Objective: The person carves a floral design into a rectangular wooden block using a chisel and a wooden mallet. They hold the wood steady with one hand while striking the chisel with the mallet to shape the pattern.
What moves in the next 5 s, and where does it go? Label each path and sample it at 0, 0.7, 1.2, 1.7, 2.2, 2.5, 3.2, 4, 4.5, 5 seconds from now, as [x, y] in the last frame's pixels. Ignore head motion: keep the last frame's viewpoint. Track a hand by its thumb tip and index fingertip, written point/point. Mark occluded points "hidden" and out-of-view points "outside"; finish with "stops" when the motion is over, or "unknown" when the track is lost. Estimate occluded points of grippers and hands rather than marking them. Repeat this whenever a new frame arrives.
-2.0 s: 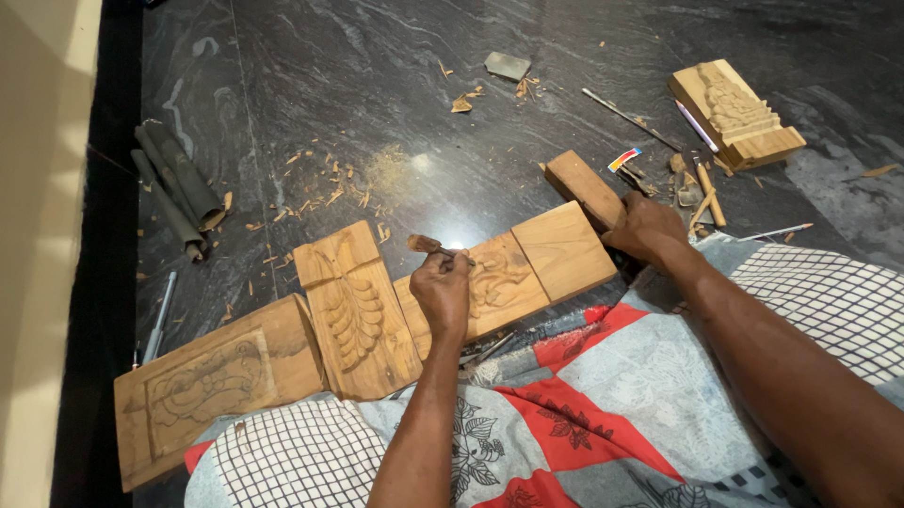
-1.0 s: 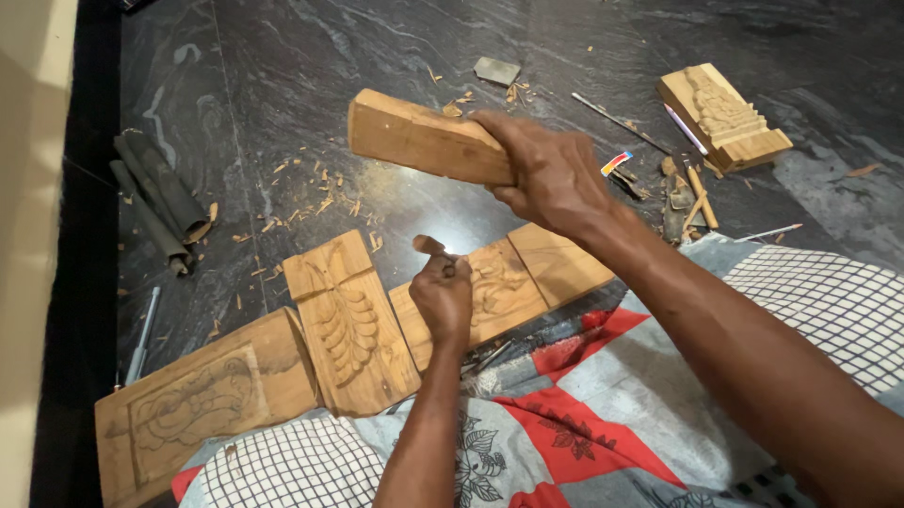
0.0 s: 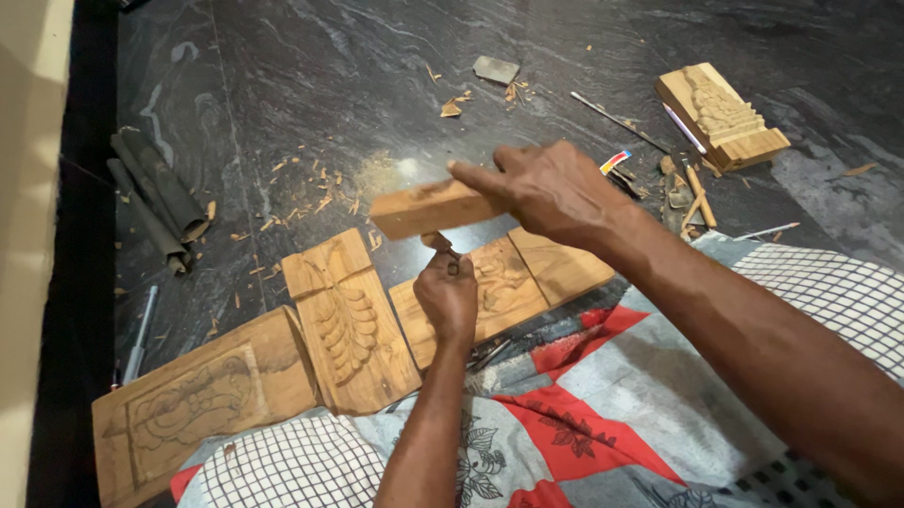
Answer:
wooden block mallet: [445, 206] [442, 191] [594, 183] [578, 189] [572, 191] [567, 195] [562, 199] [543, 160] [479, 151] [563, 195]
wooden-handled carving chisel: [444, 248] [455, 247] [431, 237] [448, 232] [452, 232] [454, 232] [468, 235] [472, 234] [474, 237] [429, 235]
left hand: [466, 259]/[465, 265] [473, 257]/[466, 269] [463, 246]/[465, 242] [469, 253]/[466, 252] [470, 252]/[471, 251] [470, 250]/[475, 246] [472, 257]/[479, 251] [475, 259]/[479, 254] [475, 263]/[477, 255] [453, 251]/[455, 249]
right hand: [503, 190]/[451, 161] [508, 190]/[467, 153] [587, 254]/[607, 200] [571, 255]/[595, 201] [569, 257]/[592, 202] [566, 261]/[587, 204] [561, 264]/[583, 206] [546, 240]/[578, 155] [512, 215]/[517, 124] [573, 260]/[598, 178]

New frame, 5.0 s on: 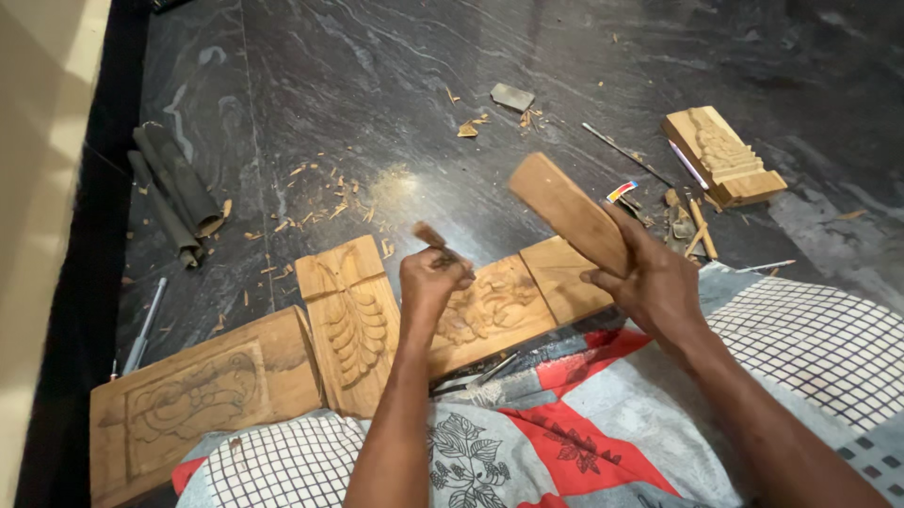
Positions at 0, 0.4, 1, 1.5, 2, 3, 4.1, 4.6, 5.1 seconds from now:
wooden block mallet: [573, 216] [574, 214] [543, 182] [538, 194] [577, 205] [566, 186] [612, 167] [601, 173] [570, 187]
wooden-handled carving chisel: [441, 247] [454, 250] [485, 244] [492, 258] [455, 243] [480, 250] [458, 250] [465, 251] [478, 253]
left hand: [462, 264]/[464, 262] [475, 266]/[475, 268] [490, 266]/[485, 266] [508, 286]/[509, 283] [474, 263]/[477, 263] [487, 269]/[486, 268] [476, 272]/[481, 270] stops
right hand: [580, 278]/[608, 202] [578, 278]/[608, 206] [553, 248]/[579, 166] [560, 257]/[573, 178] [570, 261]/[596, 210] [563, 257]/[601, 187] [591, 244]/[627, 211] [582, 245]/[618, 212] [567, 256]/[604, 211]

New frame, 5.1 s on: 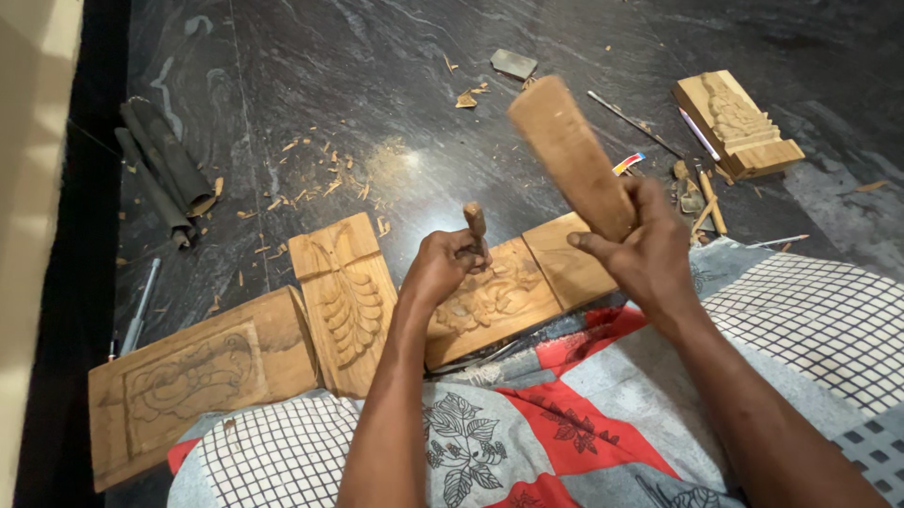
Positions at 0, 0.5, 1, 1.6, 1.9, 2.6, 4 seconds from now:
wooden block mallet: [575, 161] [523, 202] [516, 203] [576, 164] [571, 167] [563, 174] [506, 196]
wooden-handled carving chisel: [479, 231] [489, 238] [488, 242] [450, 226] [459, 227] [461, 229] [492, 250]
right hand: [570, 235]/[611, 187] [575, 250]/[556, 187] [574, 245]/[552, 187] [582, 236]/[619, 156] [576, 239]/[610, 156] [569, 245]/[601, 161] [551, 243]/[537, 177]

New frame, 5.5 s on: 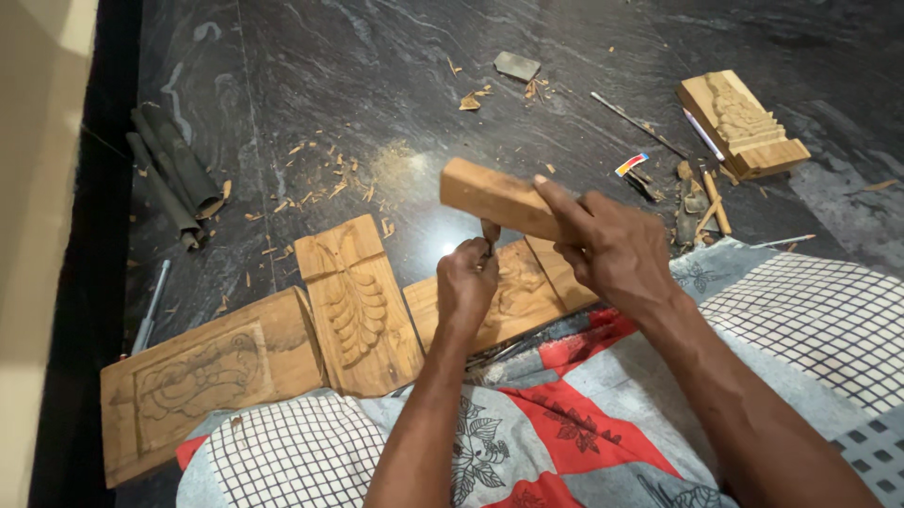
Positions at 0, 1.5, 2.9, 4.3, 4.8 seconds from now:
wooden block mallet: [508, 202] [593, 192] [633, 150] [609, 194] [600, 206]
wooden-handled carving chisel: [489, 241] [511, 228] [525, 240] [523, 246] [520, 247]
left hand: [493, 253]/[490, 245] [527, 244]/[524, 217] [546, 233]/[545, 223] [541, 241]/[545, 232] [541, 245]/[544, 233]
right hand: [563, 249]/[543, 189] [583, 235]/[596, 227] [612, 223]/[639, 181] [598, 260]/[606, 201] [592, 266]/[600, 209]

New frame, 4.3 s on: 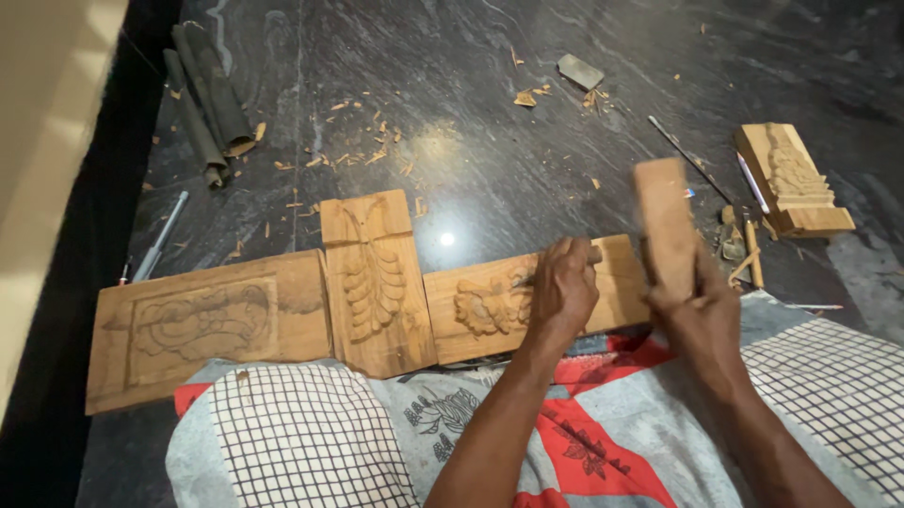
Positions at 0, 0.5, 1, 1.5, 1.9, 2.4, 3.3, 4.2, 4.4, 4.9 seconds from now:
wooden block mallet: [668, 233] [655, 243] [646, 248] [620, 253] [661, 237] [673, 230] [650, 235] [623, 249] stops
left hand: [584, 264]/[591, 256] [582, 268]/[589, 256] [577, 267]/[586, 259] [573, 266]/[575, 257] [590, 262]/[599, 229] [590, 259]/[595, 246] [580, 259]/[590, 250] [579, 264]/[587, 249] [578, 262]/[587, 249] [577, 261]/[580, 253]
right hand: [643, 296]/[662, 239] [635, 301]/[653, 246] [620, 305]/[632, 258] [625, 314]/[646, 249] [643, 299]/[667, 245] [652, 290]/[674, 242] [635, 300]/[659, 239] [628, 304]/[648, 242] [627, 307]/[649, 244] [626, 306]/[656, 238]

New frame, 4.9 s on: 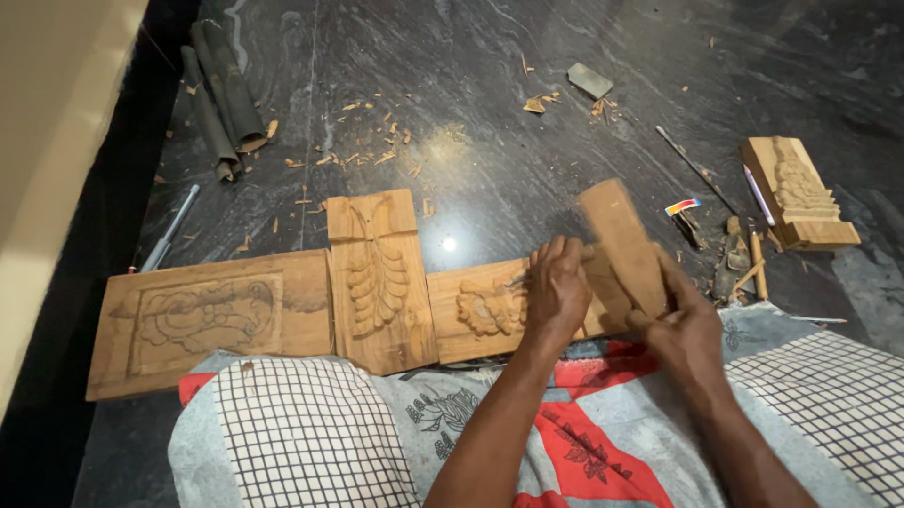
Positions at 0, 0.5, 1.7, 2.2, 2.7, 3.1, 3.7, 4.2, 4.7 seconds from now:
wooden block mallet: [627, 250] [666, 232] [642, 229] [639, 240] [640, 238] [653, 235] [644, 237] [652, 239] [639, 246]
wooden-handled carving chisel: [557, 268] [569, 266] [559, 260] [561, 258] [581, 266] [567, 269] stops
left hand: [579, 264]/[582, 257] [595, 259]/[602, 236] [573, 262]/[580, 249] [574, 259]/[579, 249] [598, 273]/[607, 233] [591, 263]/[593, 238] [583, 262]/[589, 238] [584, 259]/[587, 234] [586, 263]/[590, 250]
right hand: [627, 311]/[657, 243] [651, 295]/[684, 232] [629, 296]/[661, 231] [630, 307]/[646, 247] [638, 300]/[658, 240] [644, 294]/[664, 234] [637, 304]/[663, 243] [643, 305]/[660, 247] [637, 311]/[653, 251]

